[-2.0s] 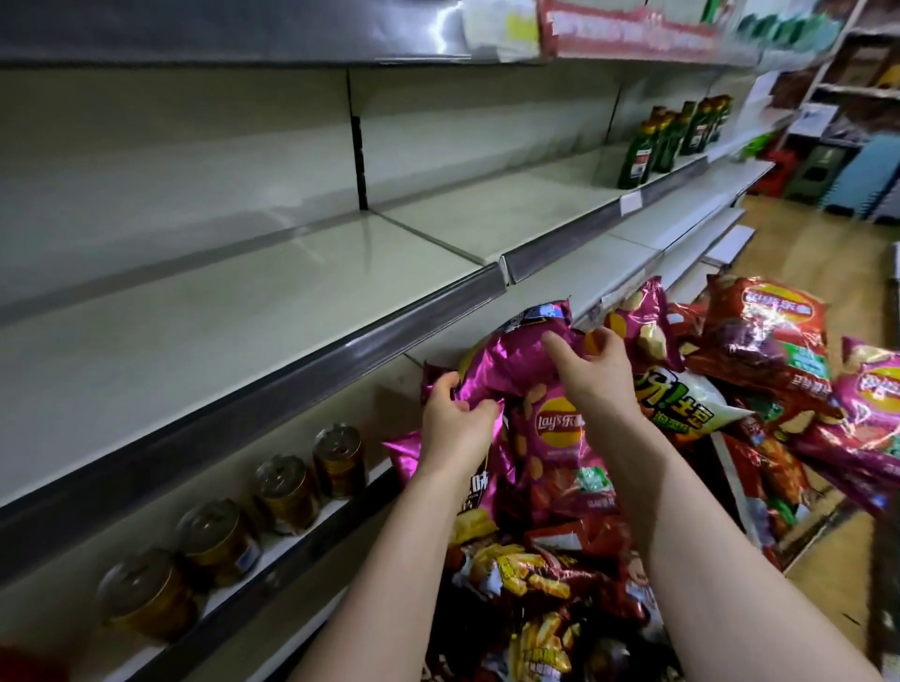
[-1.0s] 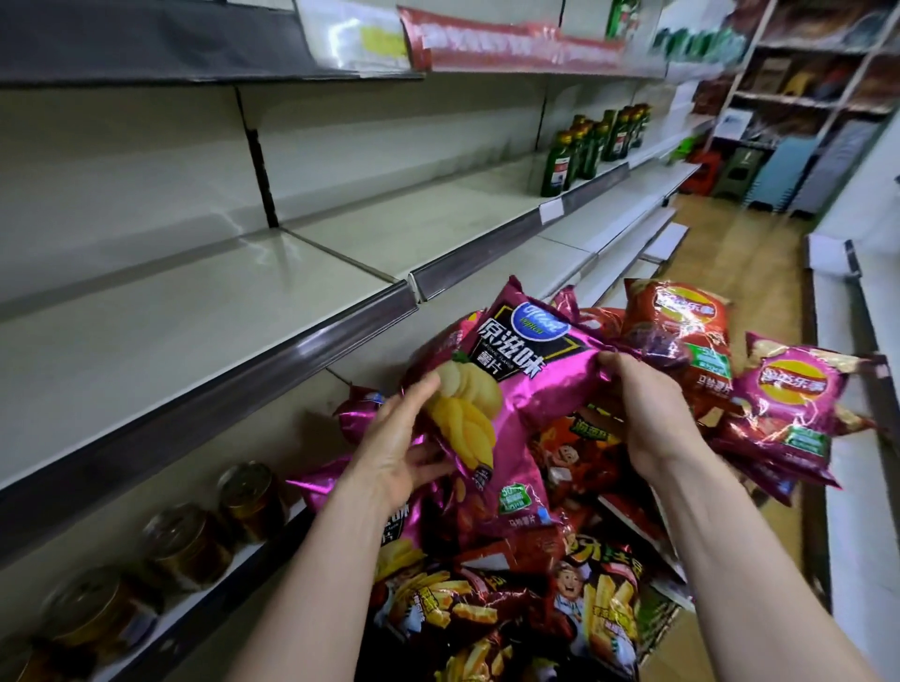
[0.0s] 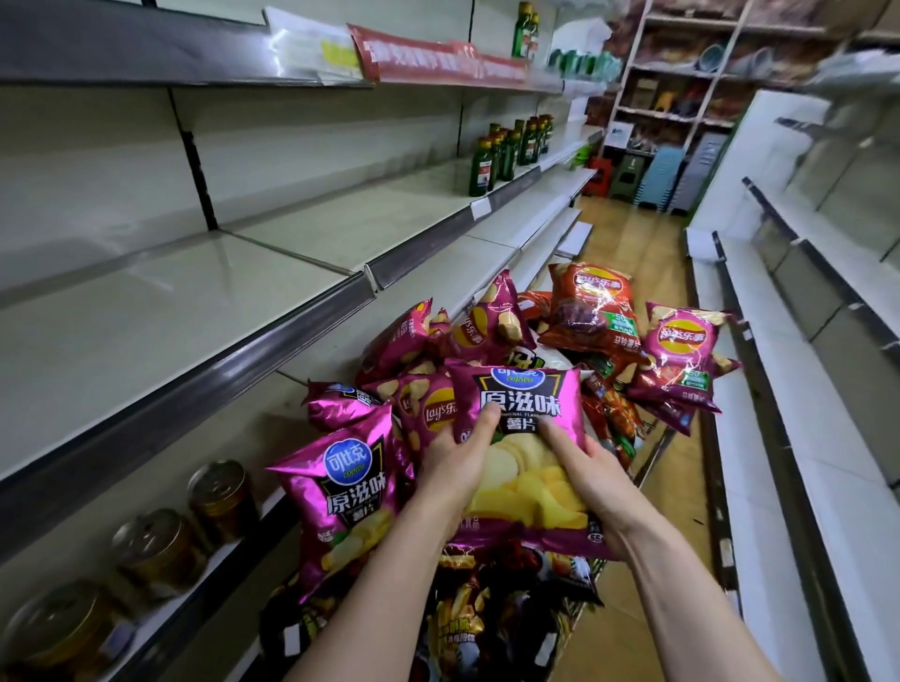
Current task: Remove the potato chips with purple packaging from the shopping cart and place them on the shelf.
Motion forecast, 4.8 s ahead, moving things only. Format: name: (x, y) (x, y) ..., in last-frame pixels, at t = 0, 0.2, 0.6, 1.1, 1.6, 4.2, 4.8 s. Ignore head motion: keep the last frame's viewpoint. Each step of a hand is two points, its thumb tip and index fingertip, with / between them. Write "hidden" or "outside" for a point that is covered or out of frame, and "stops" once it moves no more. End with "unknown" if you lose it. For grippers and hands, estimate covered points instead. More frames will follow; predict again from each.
purple Copico chip bag: (520, 453) (528, 460) (505, 456) (474, 483) (455, 501) hidden hidden
left hand: (496, 396)/(469, 414) (489, 389)/(472, 414) (374, 450)/(377, 478) (359, 467)/(266, 476) (339, 458)/(295, 460) unknown
right hand: (535, 419)/(534, 427) (552, 417)/(545, 433) (540, 422)/(527, 443) (500, 456)/(495, 465) (483, 466)/(479, 477) unknown

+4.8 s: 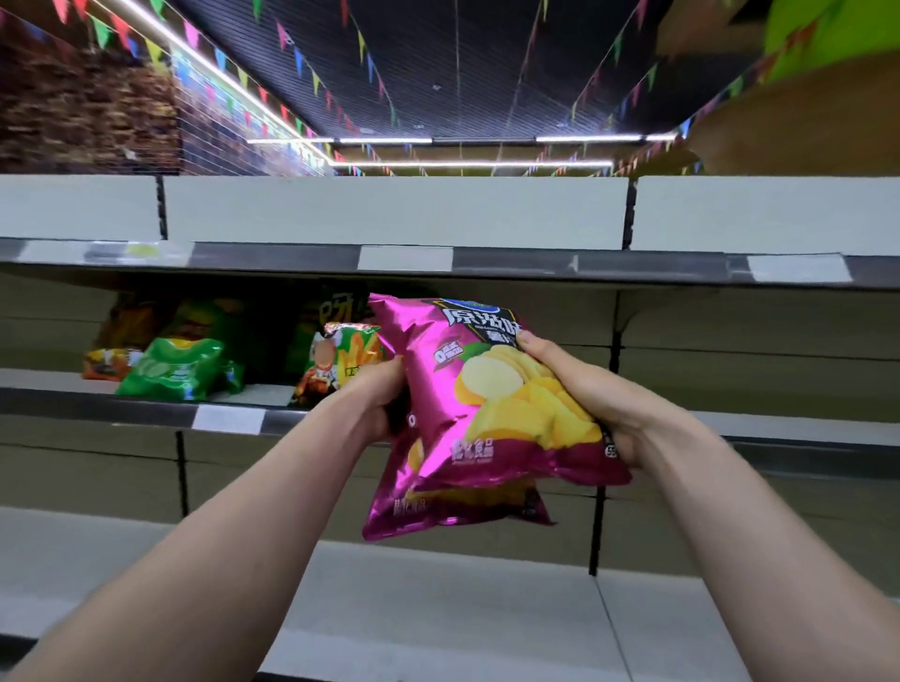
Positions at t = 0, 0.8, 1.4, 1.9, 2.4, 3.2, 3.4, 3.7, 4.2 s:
purple Copico chip bag: (492, 394) (491, 331) (474, 333) (476, 329) (485, 303) hidden hidden hidden hidden
purple Copico chip bag: (450, 499) (458, 441) (463, 428) (466, 437) (487, 380) (476, 351) stops
left hand: (430, 363)/(439, 379) (435, 362)/(441, 379) (441, 355)/(445, 370) (443, 355)/(450, 370) (466, 319)/(468, 327) (461, 330)/(424, 311) (461, 333)/(426, 310) (477, 339)/(459, 306) (462, 354)/(461, 318)
right hand: (506, 330)/(488, 374) (510, 310)/(529, 343) (476, 339)/(479, 344) (493, 317)/(515, 312) (510, 340)/(496, 367) (489, 325)/(521, 326) (490, 330)/(519, 329) (483, 333)/(509, 305) (483, 351)/(471, 323)

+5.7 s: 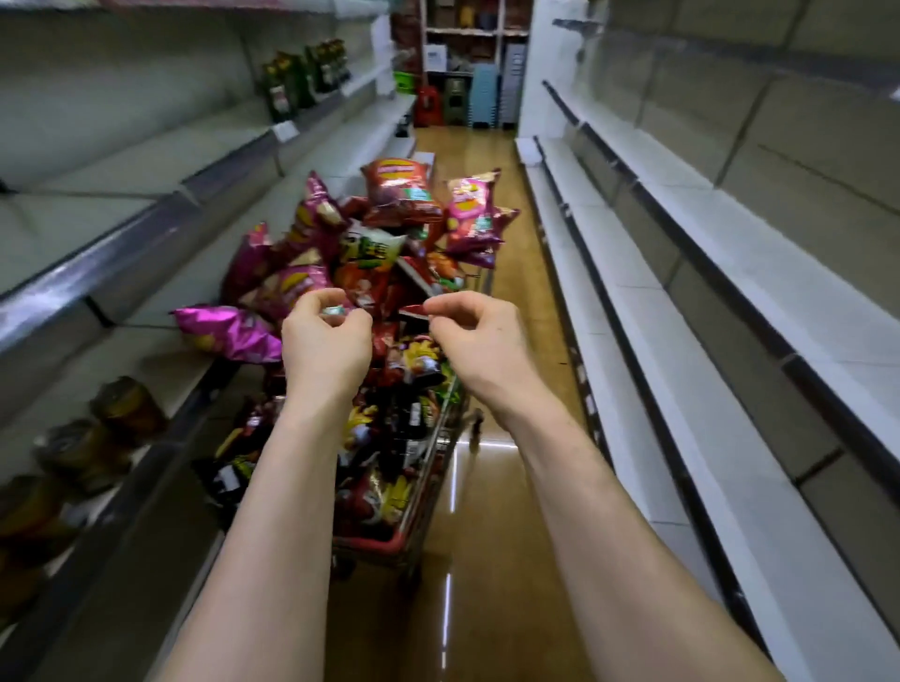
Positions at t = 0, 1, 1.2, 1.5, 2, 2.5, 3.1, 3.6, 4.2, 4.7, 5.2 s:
purple Lay's tomato chip bag: (315, 218) (315, 218) (315, 218) (315, 218) (315, 218) (313, 220) (314, 211) (328, 172) (294, 242) (290, 211) (223, 265)
left hand: (358, 303)/(345, 290) (275, 254)/(247, 249) (308, 227)/(279, 227) (325, 215)/(300, 207) (303, 208)/(289, 199) (245, 242)/(229, 238) (226, 255)/(212, 254) (275, 207)/(261, 233) (274, 229)/(272, 258) (263, 196)/(262, 226) (233, 259)/(213, 267)
right hand: (434, 320)/(416, 305) (333, 247)/(321, 244) (358, 235)/(347, 228) (368, 224)/(365, 216) (352, 196)/(367, 196) (319, 211)/(339, 213) (337, 207)/(342, 201) (367, 168)/(366, 163) (350, 202)/(345, 204) (278, 170)/(285, 191) (298, 262)/(315, 266)

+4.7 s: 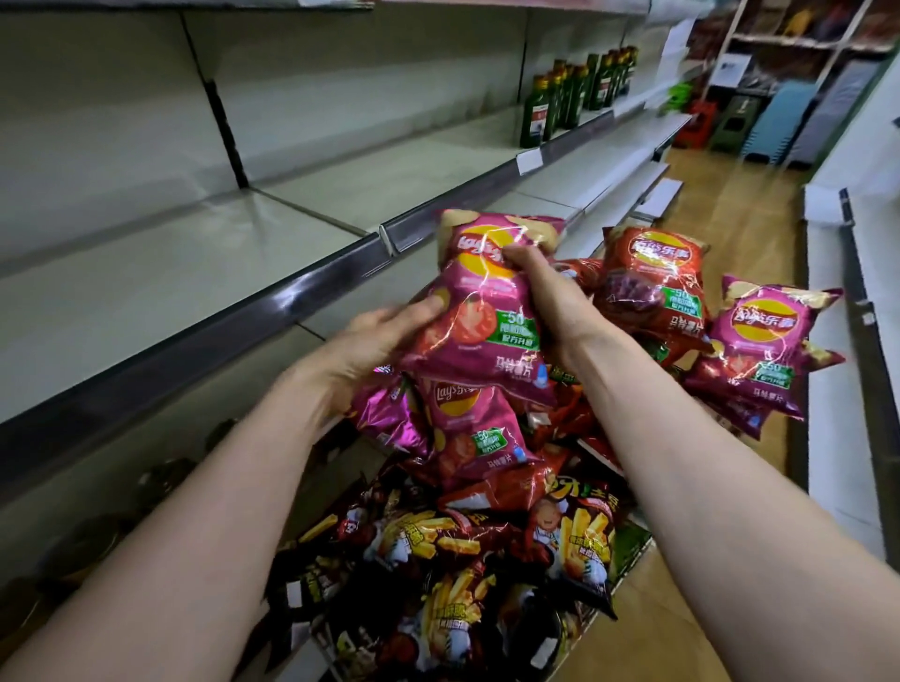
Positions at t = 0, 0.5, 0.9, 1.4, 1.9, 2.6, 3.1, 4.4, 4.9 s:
purple Lay's tomato chip bag: (485, 307) (381, 348) (399, 375) (489, 358) (606, 323) hidden hidden hidden hidden
purple Lay's tomato chip bag: (471, 429) (471, 429) (482, 402) (573, 374) (733, 354) hidden hidden hidden hidden
left hand: (454, 299)/(441, 321) (387, 361)/(370, 343) (399, 392)/(381, 371) (518, 365)/(483, 357) (658, 402)/(598, 349) unknown
right hand: (492, 251)/(490, 271) (471, 361)/(491, 361) (461, 399)/(491, 384) (536, 361)/(565, 346) (647, 381)/(782, 353) unknown

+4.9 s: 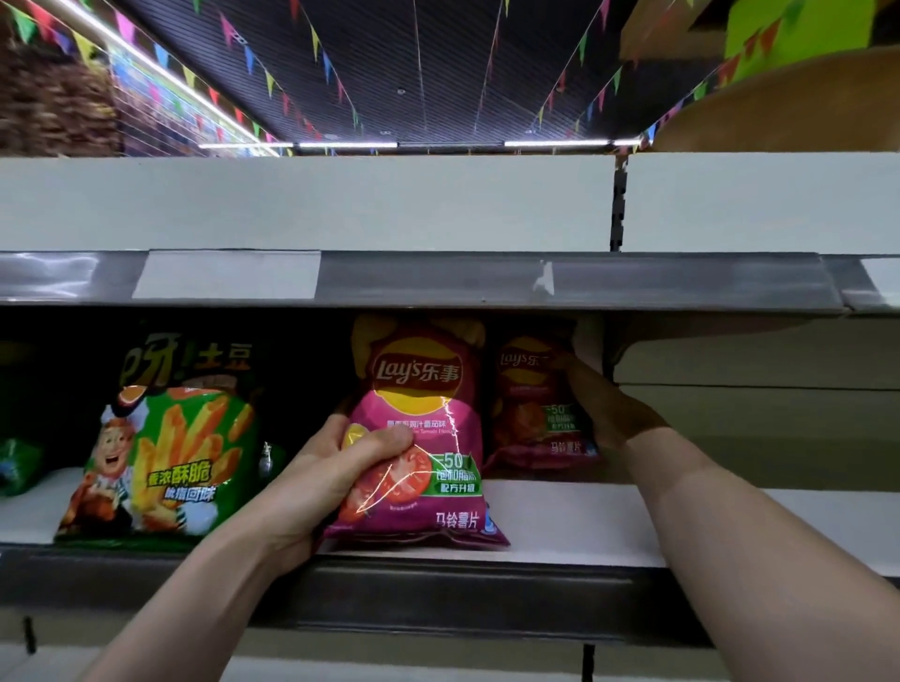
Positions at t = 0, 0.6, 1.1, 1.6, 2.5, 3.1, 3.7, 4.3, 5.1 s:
purple Lay's tomato chip bag: (415, 429) (416, 431) (417, 431) (420, 427) (572, 402) (544, 402) (541, 402) (542, 400) hidden
left hand: (416, 466)/(400, 413) (415, 483)/(398, 412) (429, 474)/(399, 410) (414, 415)/(393, 411) (607, 437)/(535, 424) (583, 444)/(531, 463) (581, 461)/(528, 450) (572, 477)/(515, 397) outside
right hand: (538, 348)/(528, 369) (503, 362)/(528, 314) (506, 354)/(505, 340) (439, 377)/(463, 405) (605, 337)/(585, 365) (565, 366)/(566, 369) (545, 394)/(540, 357) (549, 409)/(534, 381) outside

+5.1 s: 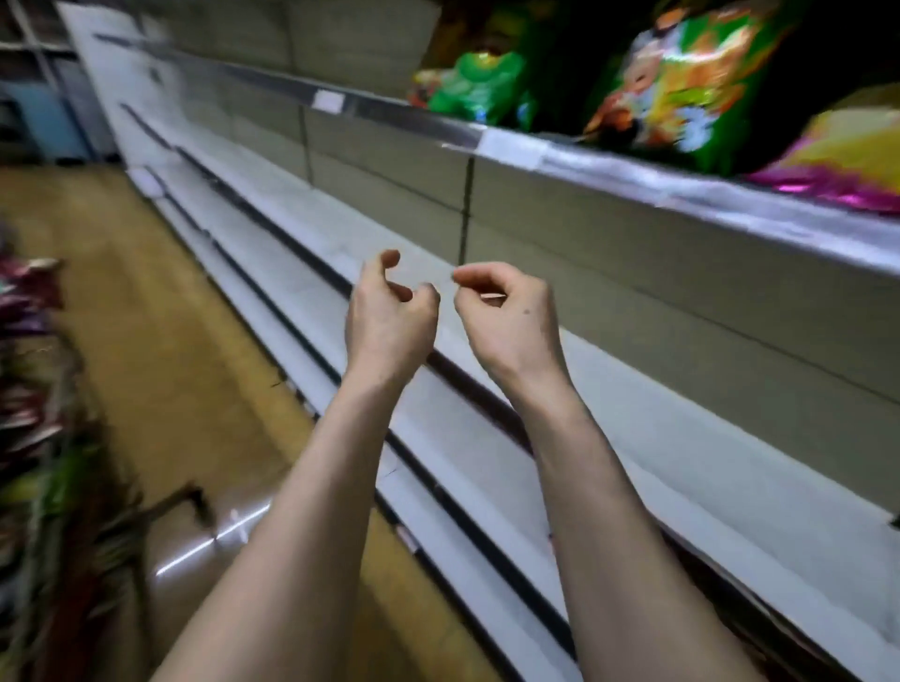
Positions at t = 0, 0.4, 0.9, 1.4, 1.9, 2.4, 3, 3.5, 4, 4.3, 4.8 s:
left hand: (419, 276)/(395, 245) outside outside outside outside outside outside outside outside outside outside
right hand: (462, 290)/(446, 275) (11, 342)/outside outside outside outside outside outside outside outside outside outside

